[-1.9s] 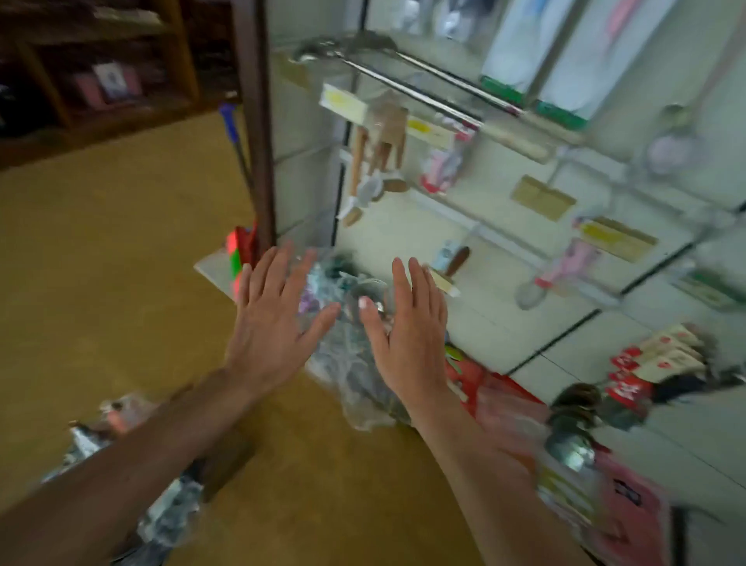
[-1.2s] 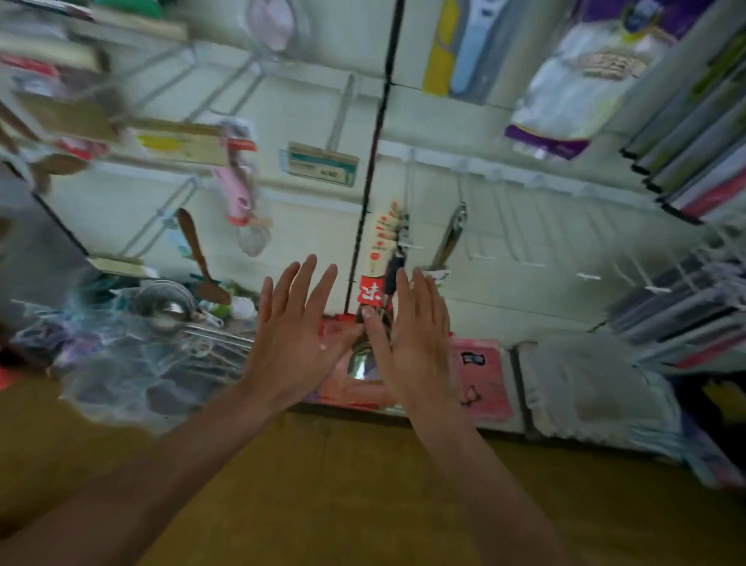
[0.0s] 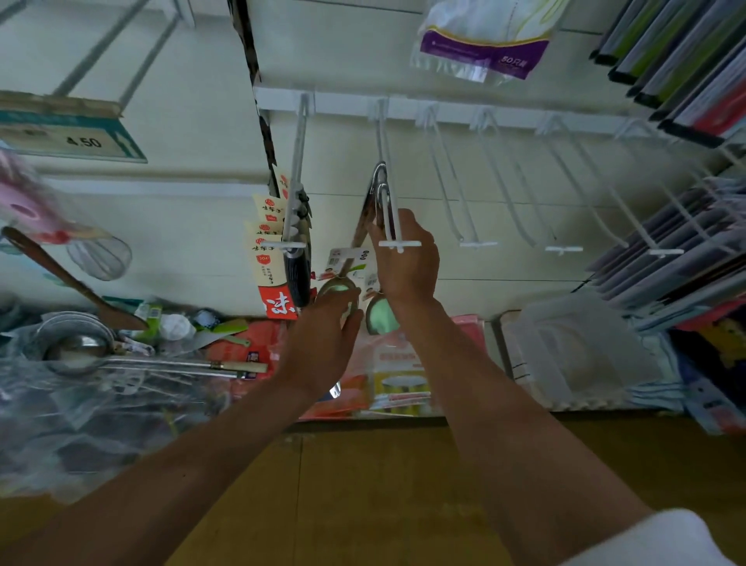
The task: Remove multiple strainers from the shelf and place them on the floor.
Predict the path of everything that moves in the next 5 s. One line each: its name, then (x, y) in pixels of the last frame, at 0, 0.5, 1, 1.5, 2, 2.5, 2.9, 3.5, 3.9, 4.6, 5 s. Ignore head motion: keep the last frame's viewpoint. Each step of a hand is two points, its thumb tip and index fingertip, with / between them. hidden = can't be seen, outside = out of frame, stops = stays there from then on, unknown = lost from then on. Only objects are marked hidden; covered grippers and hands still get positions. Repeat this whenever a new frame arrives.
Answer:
all-steel spatula with white and green card: (382, 266) (377, 346) (146, 439) outside outside outside outside outside outside outside hidden
left hand: (357, 310)/(364, 300) (385, 359)/(389, 367) (121, 468)/(121, 474) unknown
right hand: (378, 230)/(385, 231) (365, 304)/(380, 300) outside/(37, 410) unknown

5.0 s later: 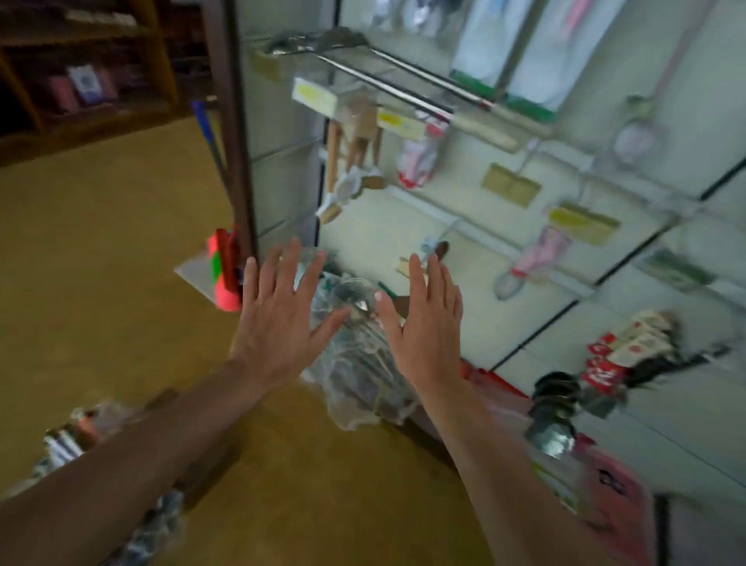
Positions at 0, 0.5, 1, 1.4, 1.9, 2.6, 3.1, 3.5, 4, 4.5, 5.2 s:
all-steel spatula with white and green card: (653, 379) (653, 379) (653, 379) (653, 379) (653, 379) (665, 384) (664, 417) (660, 451) (528, 386) (333, 315) outside
left hand: (345, 305)/(316, 258) (586, 373)/(548, 317) (694, 426)/(663, 370) (712, 437)/(689, 391) (687, 400)/(669, 373) (661, 405)/(667, 399) (664, 433)/(663, 428) (660, 471)/(657, 467) (532, 402)/(522, 409) (342, 327)/(334, 334) (7, 421)/outside
right hand: (383, 290)/(417, 257) (602, 369)/(629, 344) (713, 419)/(738, 399) (714, 400)/(726, 390) (690, 370)/(730, 363) (714, 363)/(711, 361) (719, 388)/(720, 385) (720, 430)/(721, 422) (561, 348)/(563, 341) (324, 270)/(334, 260) outside

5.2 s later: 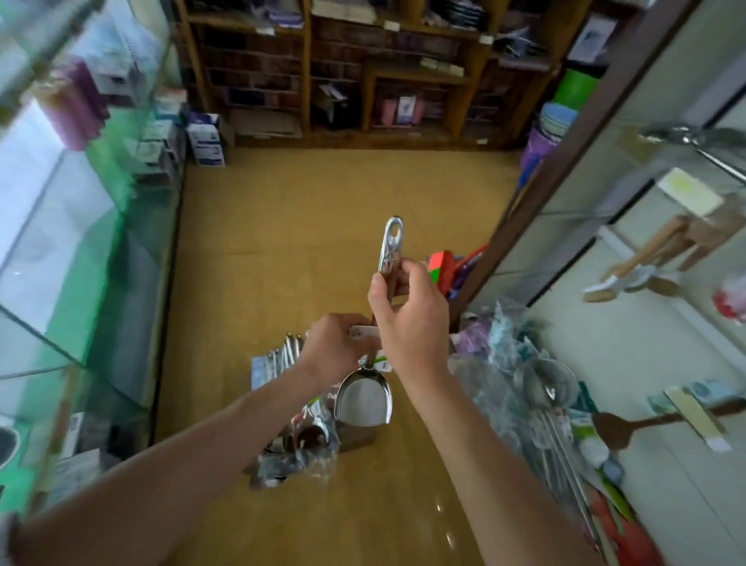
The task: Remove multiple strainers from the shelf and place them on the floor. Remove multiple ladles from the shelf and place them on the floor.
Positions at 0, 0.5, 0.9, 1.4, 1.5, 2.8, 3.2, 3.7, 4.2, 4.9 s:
all-steel spatula with white and green card: (378, 327) (265, 317) (286, 348) (304, 384) (304, 387) (307, 393) stops
left hand: (375, 340)/(372, 351) (270, 322)/(269, 326) (291, 348)/(284, 348) (303, 373)/(296, 378) (301, 378)/(296, 382) (331, 297)/(316, 268) (523, 301)/(501, 251) outside outside outside
right hand: (379, 274)/(391, 267) (250, 264)/(259, 261) (273, 304)/(277, 309) (292, 343)/(298, 347) (292, 346)/(298, 350) (357, 297)/(380, 288) (555, 306)/(583, 294) outside outside outside

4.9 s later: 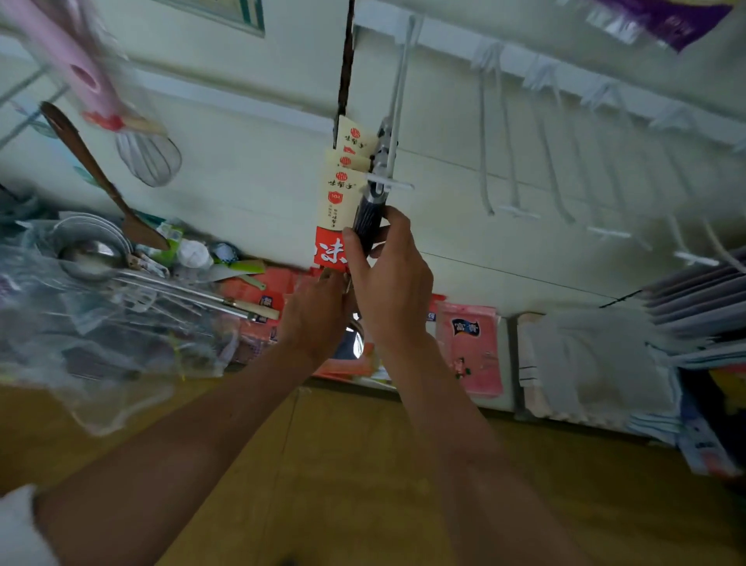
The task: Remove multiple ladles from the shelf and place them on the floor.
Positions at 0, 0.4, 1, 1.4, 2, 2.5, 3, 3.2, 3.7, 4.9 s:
black-handled spatula with red and cream tag: (356, 266) (359, 272) (331, 308) (37, 355) hidden hidden outside outside outside outside
left hand: (352, 288)/(343, 286) (355, 292)/(350, 298) (315, 336)/(316, 341) outside/(14, 415) unknown
right hand: (346, 230)/(381, 214) (347, 230)/(380, 217) (293, 269)/(334, 247) outside unknown

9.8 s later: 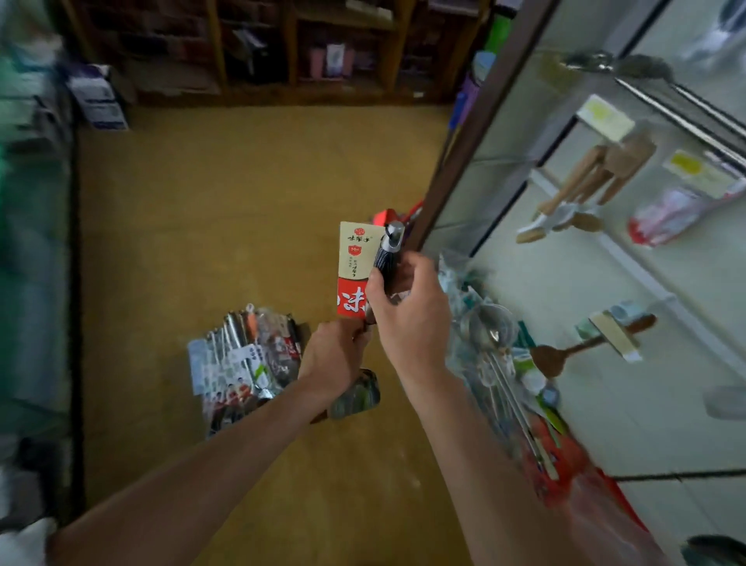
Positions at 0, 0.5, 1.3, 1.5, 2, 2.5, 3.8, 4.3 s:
black-handled spatula with red and cream tag: (371, 317) (318, 302) (300, 359) (301, 362) (300, 358) (303, 318) hidden hidden
left hand: (364, 330)/(365, 334) (316, 311)/(324, 313) (294, 354)/(296, 357) (294, 357)/(294, 360) (293, 351)/(294, 352) (304, 288)/(285, 271) outside outside
right hand: (375, 268)/(397, 255) (313, 254)/(325, 248) (285, 319)/(292, 316) (289, 339)/(292, 333) (290, 340)/(294, 336) (315, 275)/(329, 265) outside outside

